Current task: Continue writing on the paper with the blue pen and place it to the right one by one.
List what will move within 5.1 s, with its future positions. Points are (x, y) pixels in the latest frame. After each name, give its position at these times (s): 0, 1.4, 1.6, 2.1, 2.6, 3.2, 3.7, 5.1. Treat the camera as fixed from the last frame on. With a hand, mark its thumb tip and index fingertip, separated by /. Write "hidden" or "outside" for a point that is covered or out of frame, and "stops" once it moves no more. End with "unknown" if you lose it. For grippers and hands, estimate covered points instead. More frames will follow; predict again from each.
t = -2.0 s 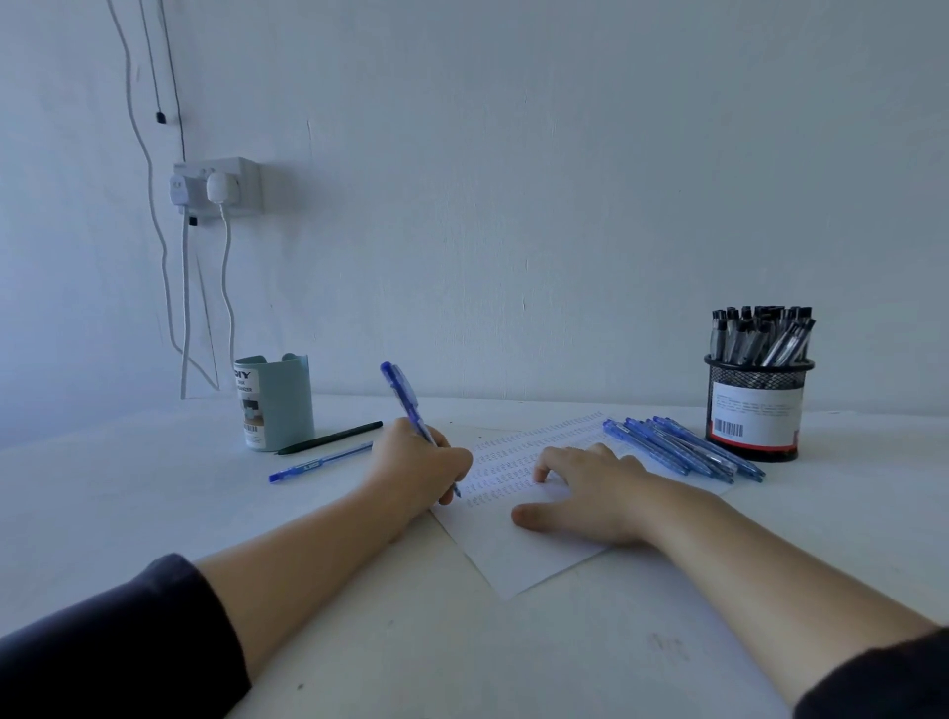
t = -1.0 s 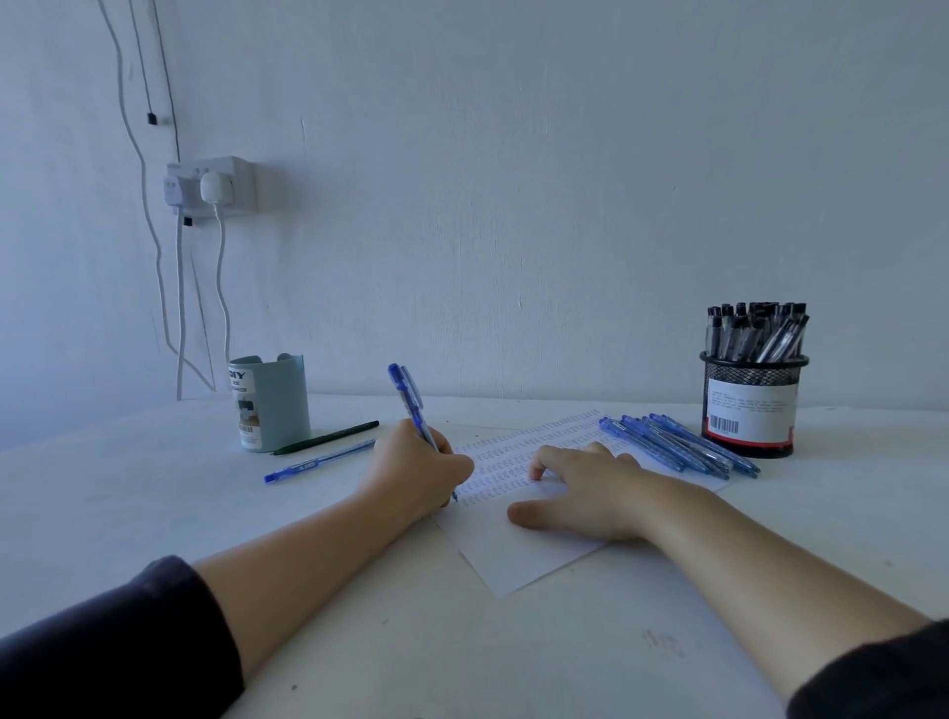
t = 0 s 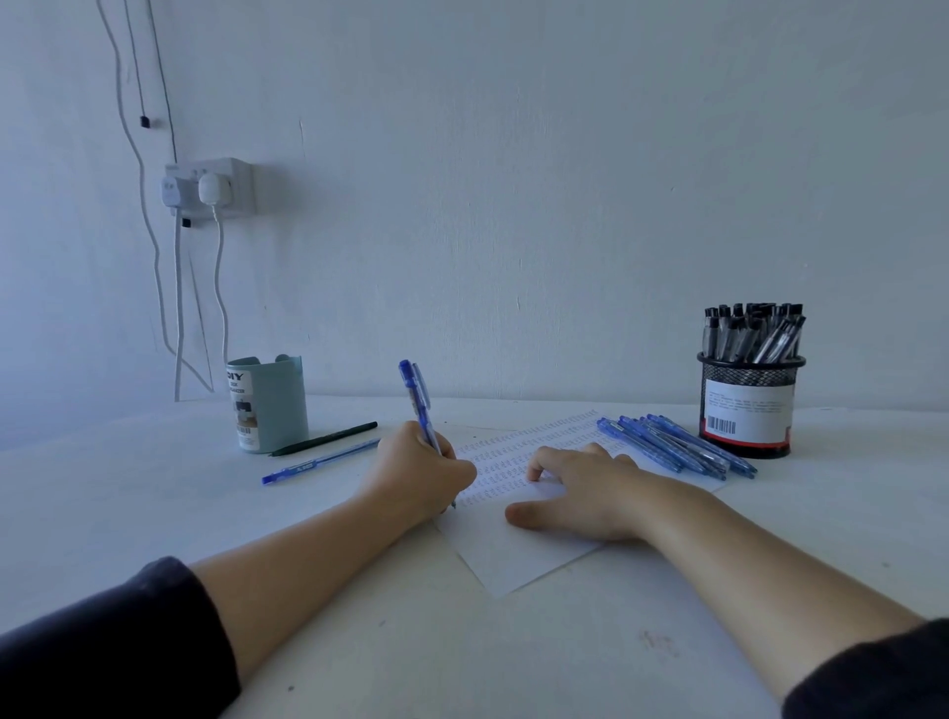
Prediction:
blue ballpoint pen: (426, 428) (382, 411) (390, 420) (397, 423) (408, 425) (465, 426) (668, 418) hidden
blue ballpoint pen: (317, 463) (317, 463) (317, 463) (317, 463) (317, 463) (317, 463) (317, 463) (348, 438)
left hand: (453, 473)/(451, 485) (395, 393)/(393, 391) (384, 393)/(400, 393) (401, 386)/(417, 410) (412, 386)/(424, 418) (447, 405)/(437, 400) (447, 424)/(448, 402) (321, 434)/(362, 425)
right hand: (505, 509)/(524, 482) (505, 506)/(523, 479) (504, 511)/(523, 481) (505, 509)/(523, 479) (502, 512)/(521, 482) (485, 452)/(495, 443) (685, 423)/(689, 430) (522, 470)/(525, 459)

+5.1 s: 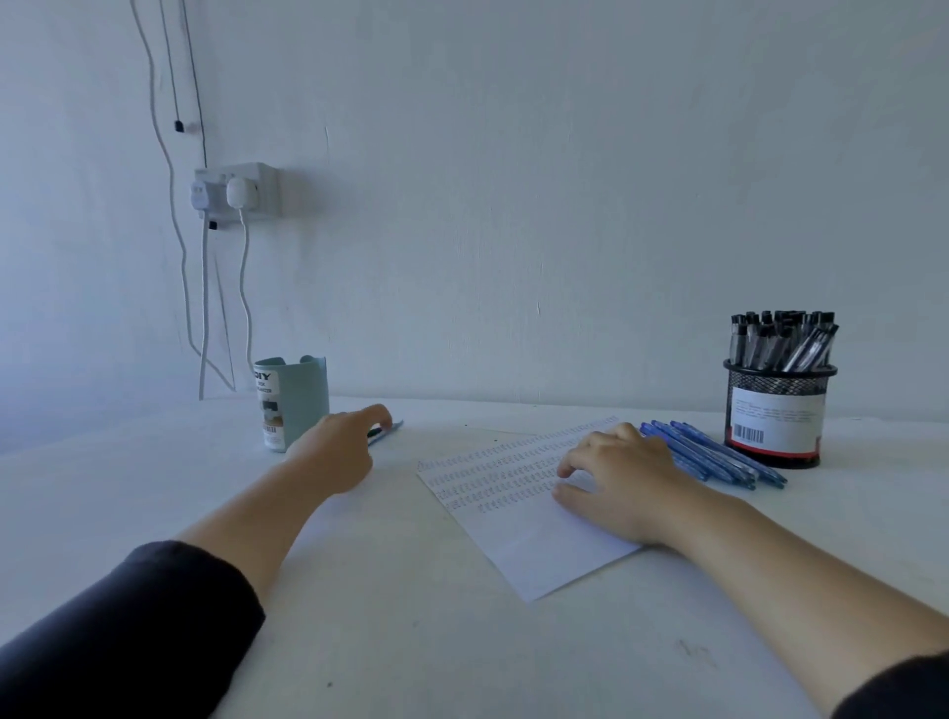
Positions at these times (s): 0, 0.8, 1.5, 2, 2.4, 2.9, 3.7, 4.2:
blue ballpoint pen: (374, 439) (384, 388) (388, 408) (421, 402) (419, 424) (426, 430) (444, 434) (443, 434)
left hand: (346, 435)/(385, 426) (392, 378)/(411, 365) (352, 346)/(399, 376) (392, 356)/(468, 407) (461, 435)/(464, 431) (467, 455)/(466, 456) (470, 476)/(469, 487) (471, 475)/(470, 485)
right hand: (547, 474)/(548, 463) (552, 471)/(556, 484) (552, 471)/(559, 489) (541, 479)/(551, 480) (515, 510)/(511, 467) (512, 521)/(504, 480) stops

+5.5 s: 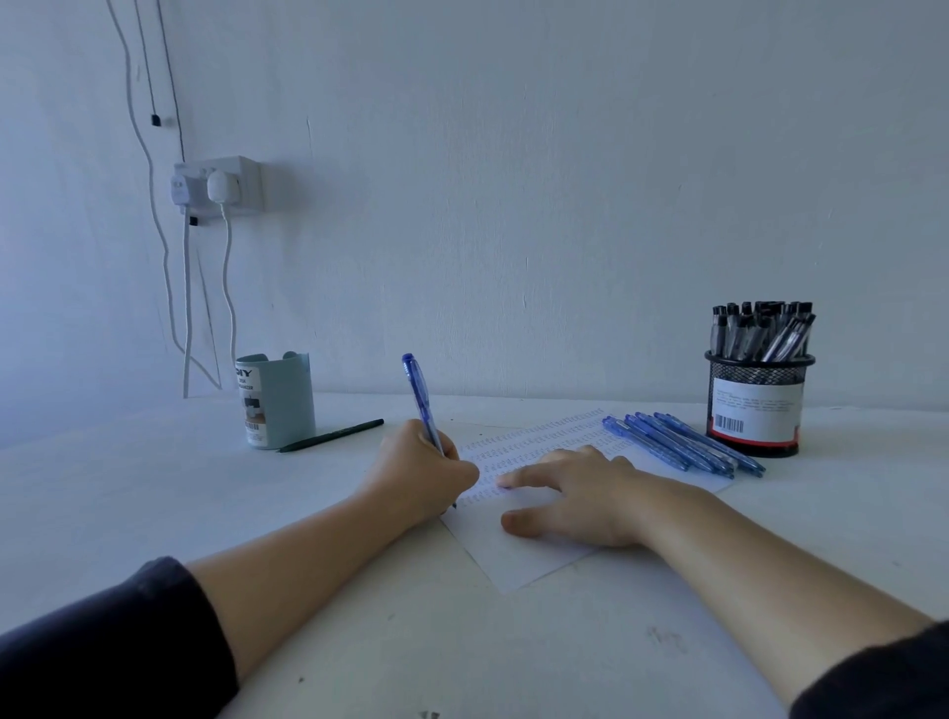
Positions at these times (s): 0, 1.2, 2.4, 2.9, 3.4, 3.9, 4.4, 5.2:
blue ballpoint pen: (430, 427) (397, 417) (581, 425) hidden hidden hidden hidden hidden
dark green pen: (332, 436) (332, 436) (332, 436) (333, 435) (340, 435) (378, 417) (409, 430) (414, 430)
left hand: (456, 474)/(448, 485) (393, 386)/(417, 407) (398, 394)/(398, 383) (317, 444)/(326, 428) (306, 449)/(318, 443) (432, 420)/(440, 430) (441, 466)/(436, 467) (448, 465)/(438, 468)
right hand: (494, 516)/(485, 475) (557, 465)/(577, 488) (604, 433)/(607, 447) (672, 457)/(679, 441) (613, 453)/(623, 451) (494, 511)/(496, 466) stops

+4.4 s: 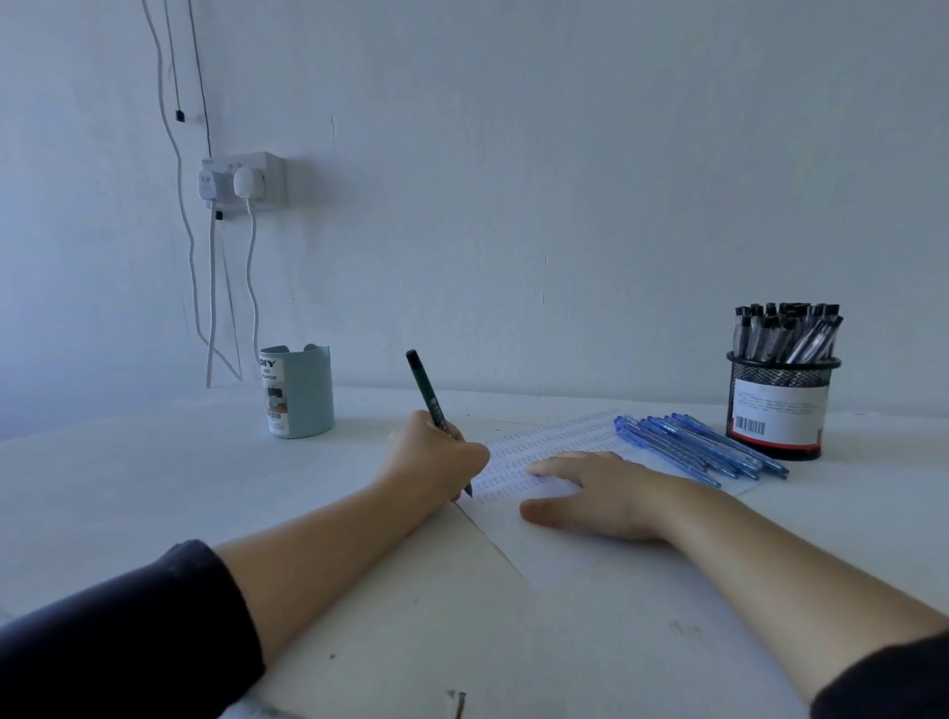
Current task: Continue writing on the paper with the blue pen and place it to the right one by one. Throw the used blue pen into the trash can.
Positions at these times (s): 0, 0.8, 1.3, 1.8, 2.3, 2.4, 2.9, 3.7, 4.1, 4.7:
dark green pen: (439, 420) (442, 420) (446, 422) (413, 413) (544, 423) (695, 461) hidden hidden hidden hidden
left hand: (462, 459)/(458, 460) (468, 458)/(459, 460) (467, 462)/(459, 462) (452, 414)/(447, 439) (573, 403)/(592, 451) (697, 413)/(714, 482) unknown
right hand: (515, 504)/(518, 460) (515, 504)/(517, 459) (515, 504)/(517, 459) (520, 498)/(520, 460) (596, 435)/(582, 460) (701, 479)/(688, 507) unknown

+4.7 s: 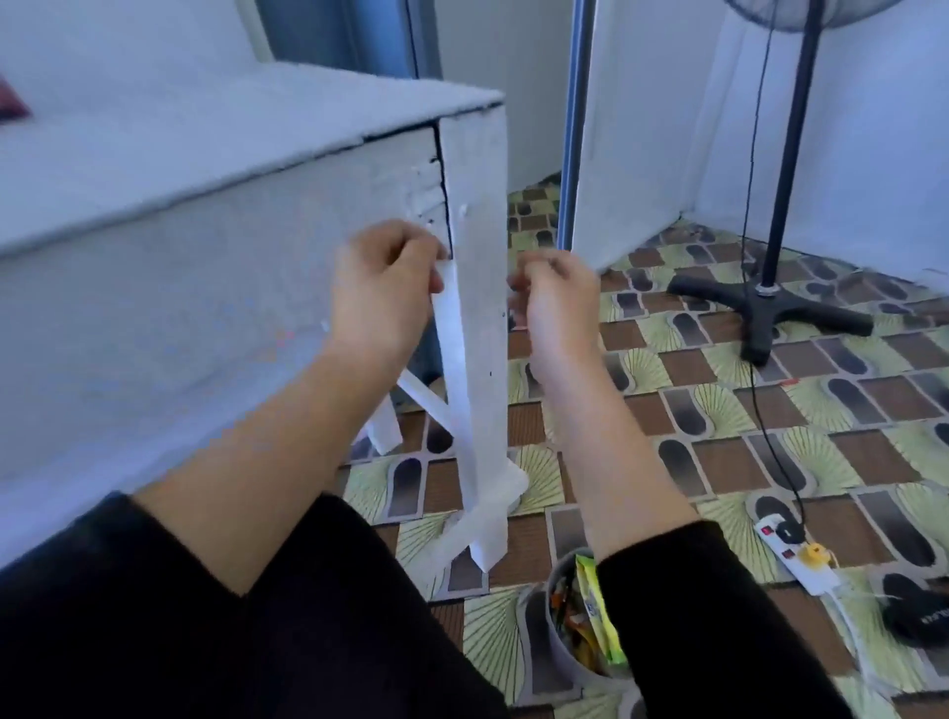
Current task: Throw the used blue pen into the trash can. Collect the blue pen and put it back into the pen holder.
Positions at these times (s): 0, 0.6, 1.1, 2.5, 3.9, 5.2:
left hand: (420, 245)/(446, 266) outside unknown
right hand: (527, 274)/(511, 262) outside outside outside outside outside

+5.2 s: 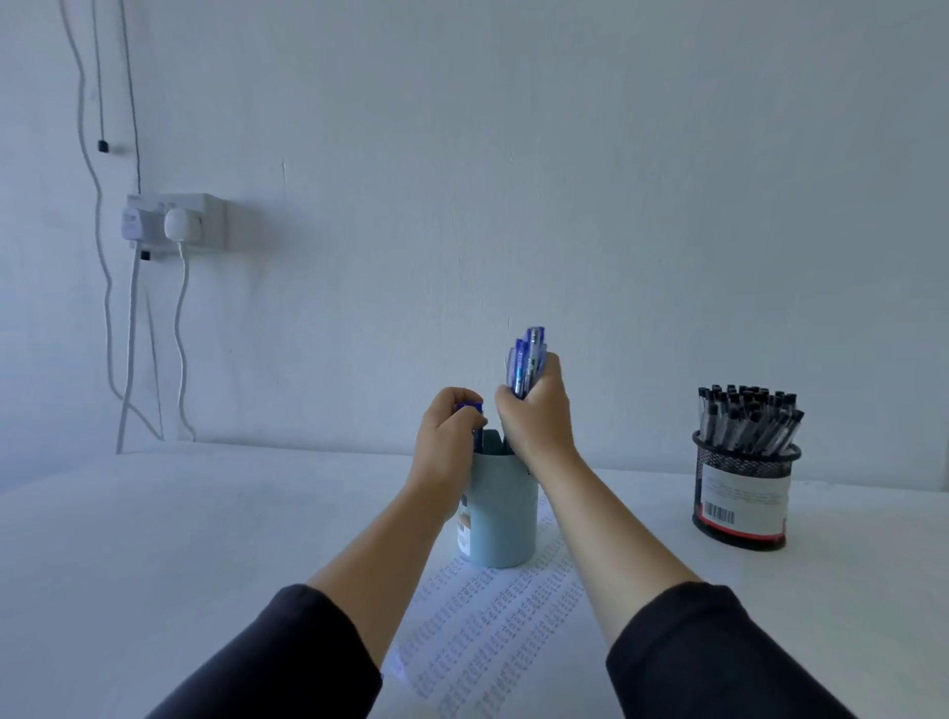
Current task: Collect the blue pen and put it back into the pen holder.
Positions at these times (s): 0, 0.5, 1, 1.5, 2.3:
teal pen holder: (497, 507) (501, 506) (467, 473) (475, 482) (473, 478)
black mesh holder of black pens: (744, 480) (744, 480) (744, 480) (744, 480) (661, 447)
written sheet of paper: (512, 630) (512, 630) (536, 643) (538, 645) (554, 641)
left hand: (471, 426)/(485, 414) (517, 446)/(483, 394) (489, 464)/(454, 414) (507, 463)/(451, 420) (505, 492)/(456, 451)
right hand: (507, 390)/(516, 370) (489, 364)/(521, 367) (514, 596)/(570, 554) (505, 562)/(536, 498) (617, 455)/(685, 444)

